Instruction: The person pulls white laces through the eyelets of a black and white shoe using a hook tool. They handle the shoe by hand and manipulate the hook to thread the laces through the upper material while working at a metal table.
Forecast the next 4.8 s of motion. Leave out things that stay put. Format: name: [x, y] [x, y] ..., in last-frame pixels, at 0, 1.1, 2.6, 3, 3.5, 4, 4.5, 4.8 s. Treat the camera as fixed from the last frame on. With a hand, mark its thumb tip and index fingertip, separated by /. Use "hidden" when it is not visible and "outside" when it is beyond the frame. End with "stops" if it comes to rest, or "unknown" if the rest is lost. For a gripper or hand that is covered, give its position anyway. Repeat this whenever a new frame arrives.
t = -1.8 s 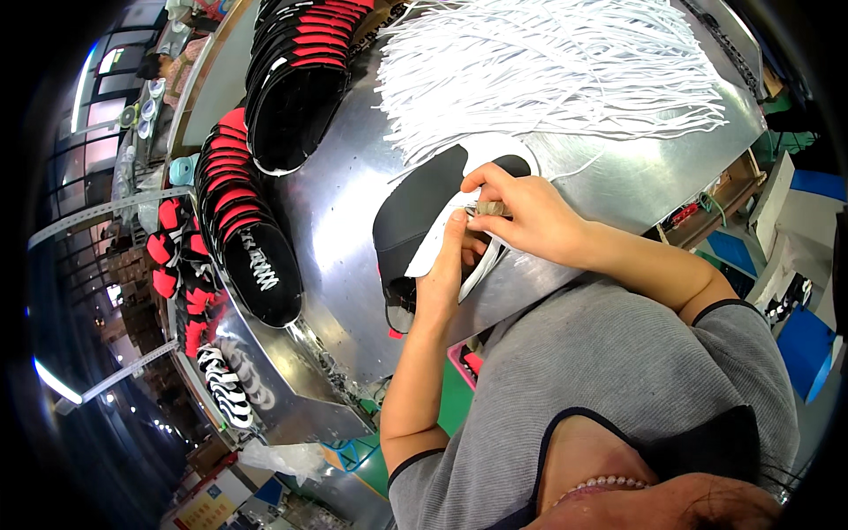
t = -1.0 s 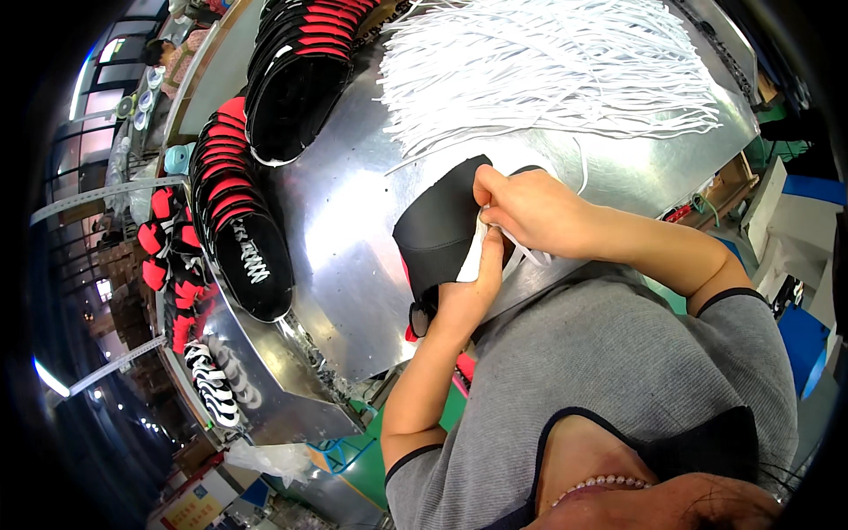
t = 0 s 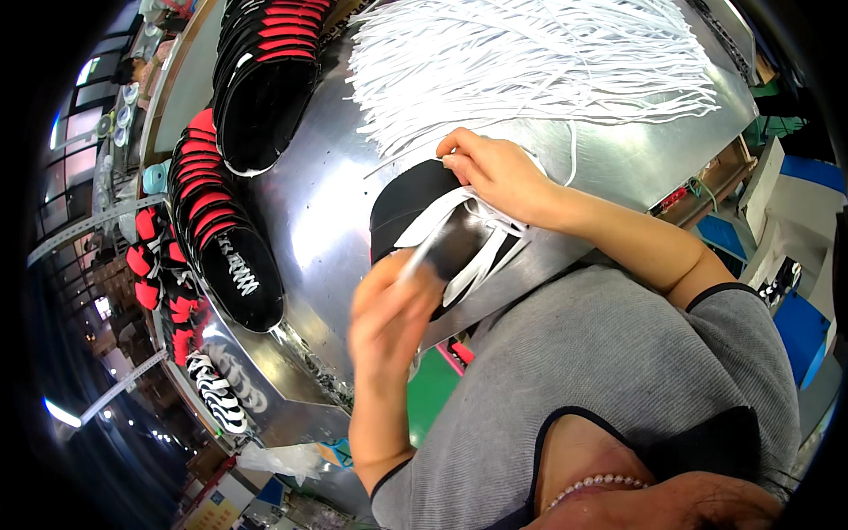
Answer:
black and white shoe upper: [444, 236] [438, 227] [455, 227] [462, 241] [469, 231] [472, 254] [467, 243] [470, 239]
white shoelace: [457, 225] [469, 215] [487, 223] [493, 258] [501, 234] [511, 251] [503, 249] [506, 242]
lacing hook tool: [453, 154] [500, 234] [518, 229] [492, 240] [521, 72] [487, 206] [486, 203] [507, 206]
left hand: [389, 292]/[397, 282] [462, 245]/[448, 241] [481, 253]/[468, 249] [488, 271]/[482, 270] [493, 272]/[472, 255] [443, 236]/[426, 216] [480, 230]/[448, 213] [480, 233]/[448, 216]
right hand: [448, 159]/[444, 154] [503, 239]/[496, 225] [517, 236]/[518, 217] [497, 251]/[485, 239] [488, 133]/[470, 108] [479, 227]/[469, 214] [484, 216]/[470, 199] [504, 215]/[502, 203]

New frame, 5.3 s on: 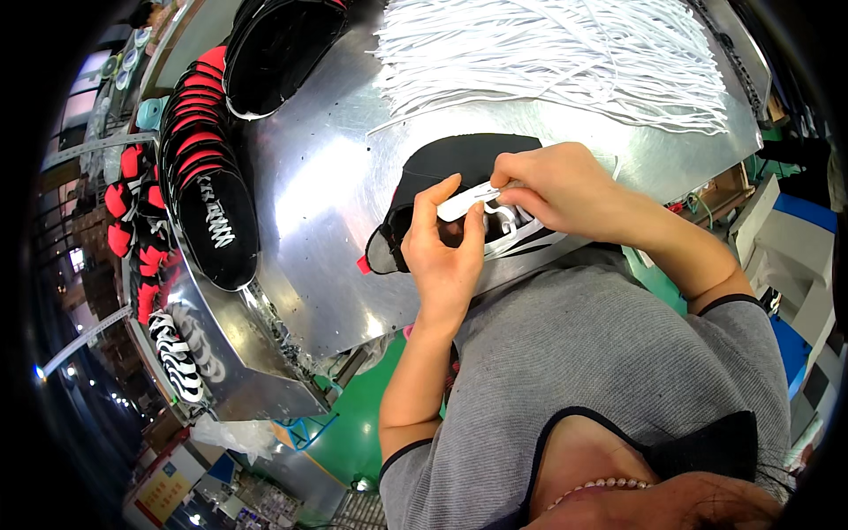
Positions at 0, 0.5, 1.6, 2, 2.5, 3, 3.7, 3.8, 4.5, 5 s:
black and white shoe upper: [474, 205] [462, 181] [463, 191] [444, 175] [421, 162] [426, 180] [451, 191] [452, 190] [460, 184] [460, 184]
white shoelace: [507, 216] [499, 174] [498, 184] [485, 169] [450, 148] [463, 154] [489, 159] [489, 158] [483, 150] [484, 151]
lacing hook tool: [507, 188] [549, 123] [539, 187] [551, 283] [580, 250] [532, 171] [526, 130] [526, 124] [545, 189] [537, 191]
left hand: [477, 207]/[458, 184] [453, 186]/[429, 153] [485, 232]/[453, 195] [463, 192]/[451, 172] [442, 186]/[434, 168] [473, 211]/[471, 189] [489, 207]/[470, 184] [496, 210]/[470, 188] [497, 194]/[473, 193] [500, 196]/[476, 194]
right hand: [505, 198]/[504, 181] [535, 142]/[529, 126] [535, 193]/[537, 170] [557, 288]/[547, 269] [577, 284]/[556, 272] [503, 192]/[502, 192] [500, 144]/[499, 137] [498, 137]/[495, 129] [532, 193]/[534, 183] [533, 198]/[533, 191]

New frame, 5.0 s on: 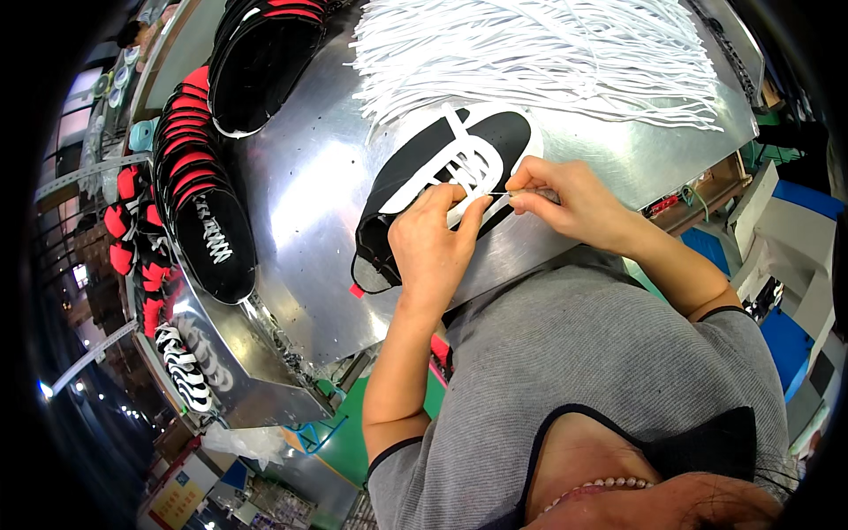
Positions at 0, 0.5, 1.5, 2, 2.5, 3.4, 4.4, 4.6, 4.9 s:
black and white shoe upper: [444, 192] [447, 200] [448, 221] [439, 233] [436, 228] [440, 233] [447, 218] stops
white shoelace: [466, 156] [485, 179] [481, 239] [472, 222] [476, 222] [465, 237] [464, 221] [465, 231] [462, 218]
lacing hook tool: [522, 195] [514, 199] [484, 185] [468, 177] [466, 185] hidden [475, 169] [484, 208] [495, 226]
left hand: [485, 201]/[460, 201] [478, 216]/[465, 216] [483, 247]/[476, 242] [456, 223]/[418, 193] [450, 215]/[426, 201] [443, 222]/[416, 195] [452, 230]/[428, 201] [452, 221]/[425, 195] [424, 210]/[413, 188]
right hand: [518, 202]/[518, 194] [520, 198]/[518, 189] outside [451, 197]/[447, 187] [464, 198]/[467, 186] [458, 219]/[452, 198] [462, 183]/[455, 170] [476, 209]/[457, 201] [473, 249]/[467, 246]

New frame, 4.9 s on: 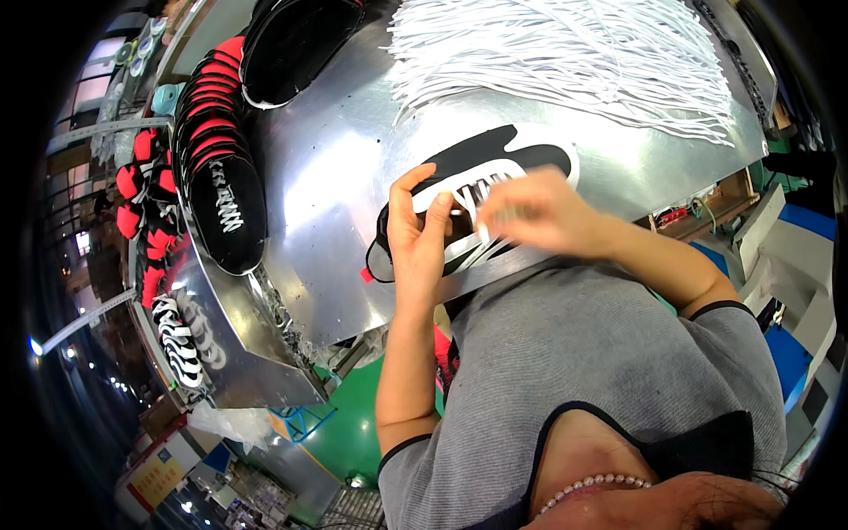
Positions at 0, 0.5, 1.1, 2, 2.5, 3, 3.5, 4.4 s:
black and white shoe upper: [466, 203] [483, 193] [477, 176] [477, 177] [479, 176] [484, 183] [489, 202] [489, 200]
white shoelace: [482, 201] [512, 191] [507, 159] [507, 160] [508, 160] [520, 173] [525, 196] [529, 188]
lacing hook tool: [514, 212] [535, 233] [538, 193] [539, 204] [536, 199] [538, 200] [518, 135] [537, 118]
left hand: [446, 191]/[436, 170] [494, 238]/[465, 192] [492, 217]/[481, 201] [505, 204]/[485, 196] [505, 206]/[490, 191] [502, 220]/[502, 198] [509, 242]/[497, 227] [449, 265]/[397, 247]
right hand: [491, 233]/[485, 229] [521, 249]/[513, 237] [514, 202]/[520, 199] [529, 214]/[530, 197] [529, 206]/[532, 196] [543, 199]/[547, 190] [515, 144]/[514, 132] [538, 118]/[527, 118]

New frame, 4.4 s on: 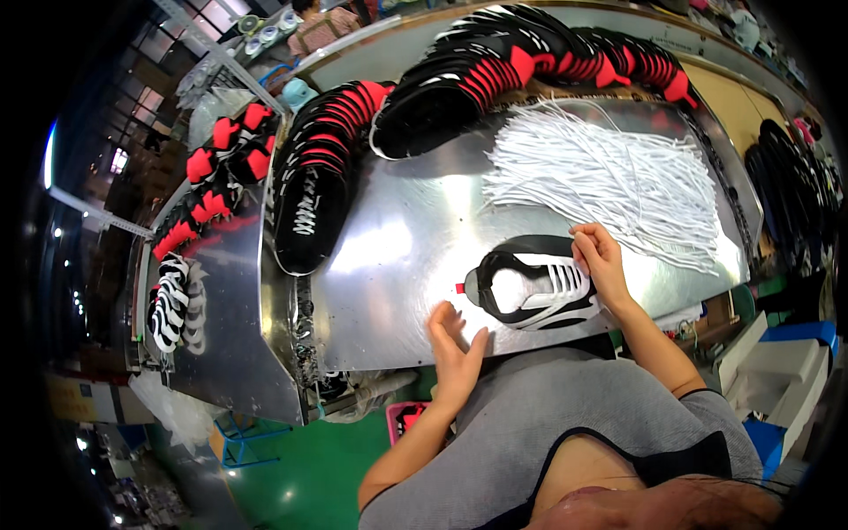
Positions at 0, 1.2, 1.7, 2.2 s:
black and white shoe upper: [533, 282] [306, 200] [312, 192] [312, 192]
white shoelace: [562, 280] [306, 193] [313, 188] [313, 188]
lacing hook tool: [576, 236] [573, 190] [521, 52] [553, 102]
stack of black and red shoe uppers: [448, 97] [448, 97] [446, 89] [451, 135]
left hand: [483, 330]/[447, 303] [343, 158]/[319, 157] [471, 81]/[473, 85] [476, 133]/[470, 134]
right hand: [577, 235]/[570, 235] [575, 186]/[568, 192] [516, 62]/[515, 51] [558, 104]/[554, 100]

